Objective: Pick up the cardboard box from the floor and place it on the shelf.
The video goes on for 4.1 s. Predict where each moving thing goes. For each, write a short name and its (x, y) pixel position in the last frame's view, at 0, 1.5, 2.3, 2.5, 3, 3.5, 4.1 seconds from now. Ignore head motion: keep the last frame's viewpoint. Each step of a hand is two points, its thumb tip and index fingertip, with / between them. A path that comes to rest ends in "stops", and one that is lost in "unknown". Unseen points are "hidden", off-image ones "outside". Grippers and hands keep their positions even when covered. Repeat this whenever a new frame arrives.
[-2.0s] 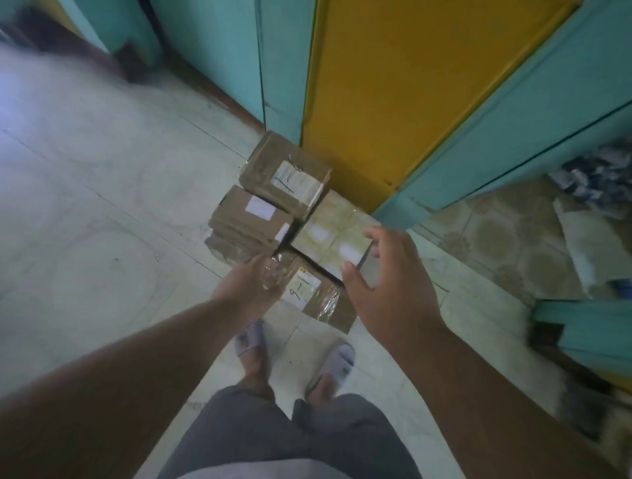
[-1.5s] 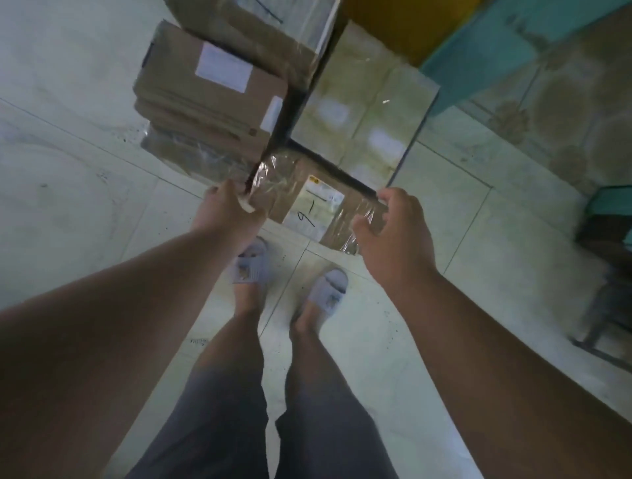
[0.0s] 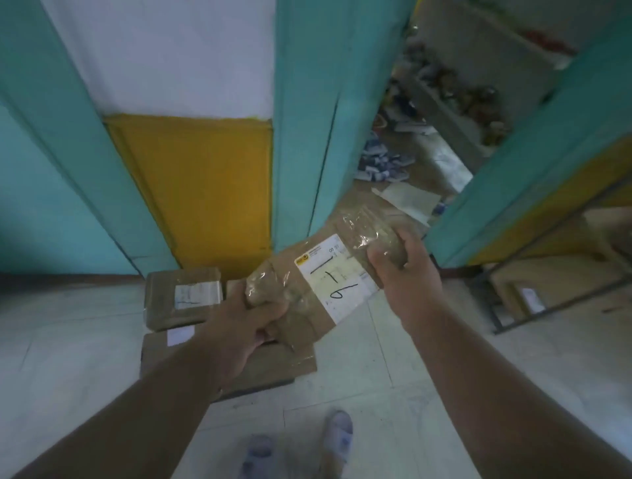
crumpled taped cardboard box marked 1-6: (324, 277) outside outside outside outside outside outside
left hand: (289, 307)/(280, 278) outside outside outside outside outside outside
right hand: (374, 244)/(388, 226) outside outside outside outside outside outside

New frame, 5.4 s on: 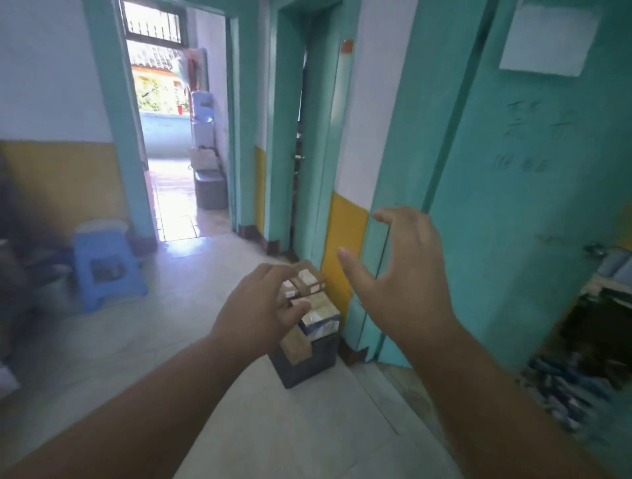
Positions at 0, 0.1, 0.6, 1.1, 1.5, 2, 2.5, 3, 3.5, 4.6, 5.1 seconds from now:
flat cardboard box with printed logo and barcode: (290, 288) (290, 288) (290, 288) (290, 288) (290, 288) (290, 288) (283, 286) (283, 234) (296, 223) (372, 413) hidden
left hand: (309, 304)/(298, 273) (294, 288)/(286, 264) (242, 235)/(239, 225) (269, 227)/(272, 222) (273, 230)/(275, 230) (271, 266)/(272, 266) (269, 272)/(271, 275) (270, 226)/(272, 224) (283, 213)/(283, 216) (395, 355)/(407, 343) outside
right hand: (346, 247)/(372, 216) (321, 230)/(343, 207) (254, 189)/(266, 179) (285, 185)/(295, 181) (287, 196)/(296, 197) (286, 256)/(294, 257) (285, 278)/(293, 281) (281, 220)/(292, 222) (298, 202)/(306, 203) (339, 419)/(345, 426) unknown

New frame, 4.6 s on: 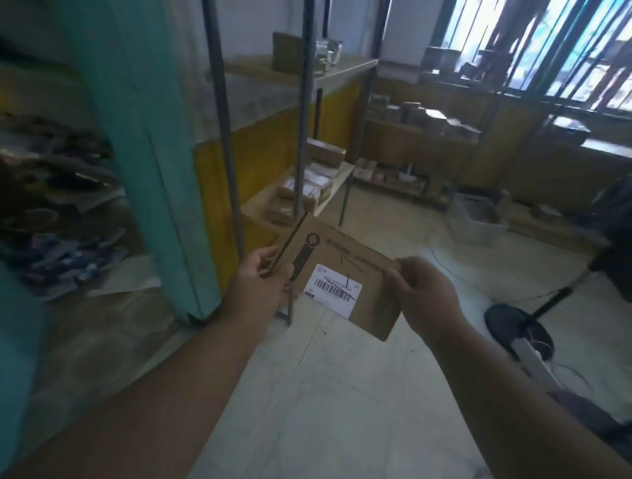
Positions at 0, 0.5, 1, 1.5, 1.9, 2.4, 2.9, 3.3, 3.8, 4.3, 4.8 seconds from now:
flat cardboard box with printed logo and barcode: (341, 277) (435, 213) (400, 167) (394, 144) (364, 141) (339, 155) (342, 152) (344, 154) (344, 154) hidden hidden
left hand: (289, 264)/(283, 248) (409, 202)/(413, 183) (383, 159)/(378, 152) (381, 138)/(376, 132) (356, 133)/(351, 129) (333, 146)/(326, 143) (336, 143)/(329, 140) (361, 134)/(355, 131) (374, 153)/(364, 151) (384, 260)/(369, 270) (291, 470)/outside
right hand: (391, 269)/(390, 266) (469, 216)/(470, 217) (424, 163)/(426, 164) (412, 141)/(413, 142) (381, 141)/(381, 142) (354, 157)/(356, 158) (357, 152)/(356, 150) (379, 128)/(376, 125) (383, 124)/(377, 120) (386, 195)/(366, 185) (233, 442)/(149, 460)

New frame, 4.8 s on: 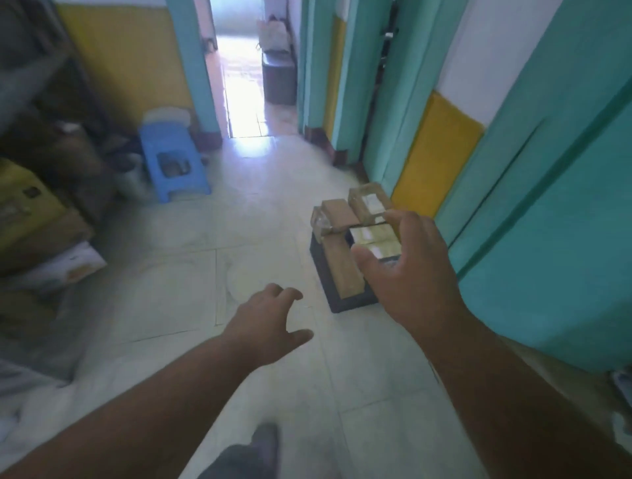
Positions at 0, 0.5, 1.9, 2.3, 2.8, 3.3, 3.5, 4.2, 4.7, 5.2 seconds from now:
large taped cardboard box marked 1-6: (370, 202) (370, 202) (370, 198) (371, 184) (378, 132) (400, 103) (402, 128) hidden hidden hidden
left hand: (314, 331)/(302, 292) (336, 190)/(335, 180) (354, 194)/(352, 192) (353, 181)/(351, 181) (367, 123)/(370, 120) (399, 88)/(418, 71) (412, 104)/(438, 83) unknown
right hand: (357, 243)/(382, 213) (365, 143)/(386, 133) (380, 201)/(395, 203) (385, 184)/(395, 185) (386, 134)/(401, 141) (389, 113)/(390, 121) (376, 145)/(372, 153) unknown

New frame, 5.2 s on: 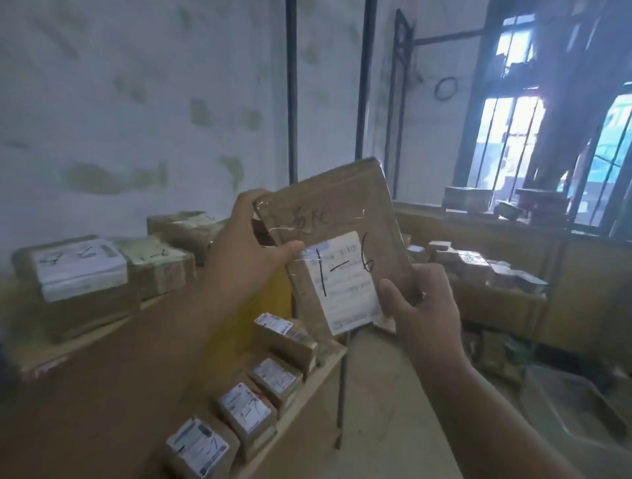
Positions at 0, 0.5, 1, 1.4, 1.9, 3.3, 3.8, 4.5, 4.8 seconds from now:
large taped cardboard box marked 1-6: (338, 249) (339, 178) (275, 193) (266, 207) (279, 204) hidden hidden hidden hidden
left hand: (306, 245)/(277, 197) (314, 172)/(291, 140) (241, 175)/(225, 164) (228, 188)/(212, 185) (244, 188)/(233, 177) unknown
right hand: (382, 283)/(399, 278) (363, 198)/(370, 195) (297, 185)/(303, 188) (284, 183)/(292, 189) (291, 182)/(291, 174) unknown

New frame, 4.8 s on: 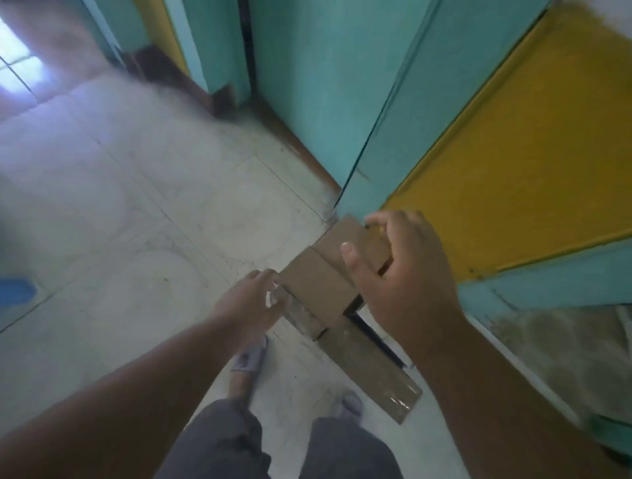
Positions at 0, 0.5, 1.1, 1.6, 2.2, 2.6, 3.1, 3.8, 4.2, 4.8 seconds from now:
flat cardboard box marked 1-8: (318, 286) (318, 286) (321, 285) (304, 285) (492, 396) outside hidden hidden hidden outside
left hand: (286, 294)/(282, 279) (288, 275)/(285, 264) (293, 277)/(293, 265) (261, 275)/(273, 270) (404, 327)/(410, 338) outside unknown
right hand: (348, 242)/(363, 222) (334, 282)/(346, 273) (330, 285)/(343, 277) (333, 287)/(340, 283) outside unknown

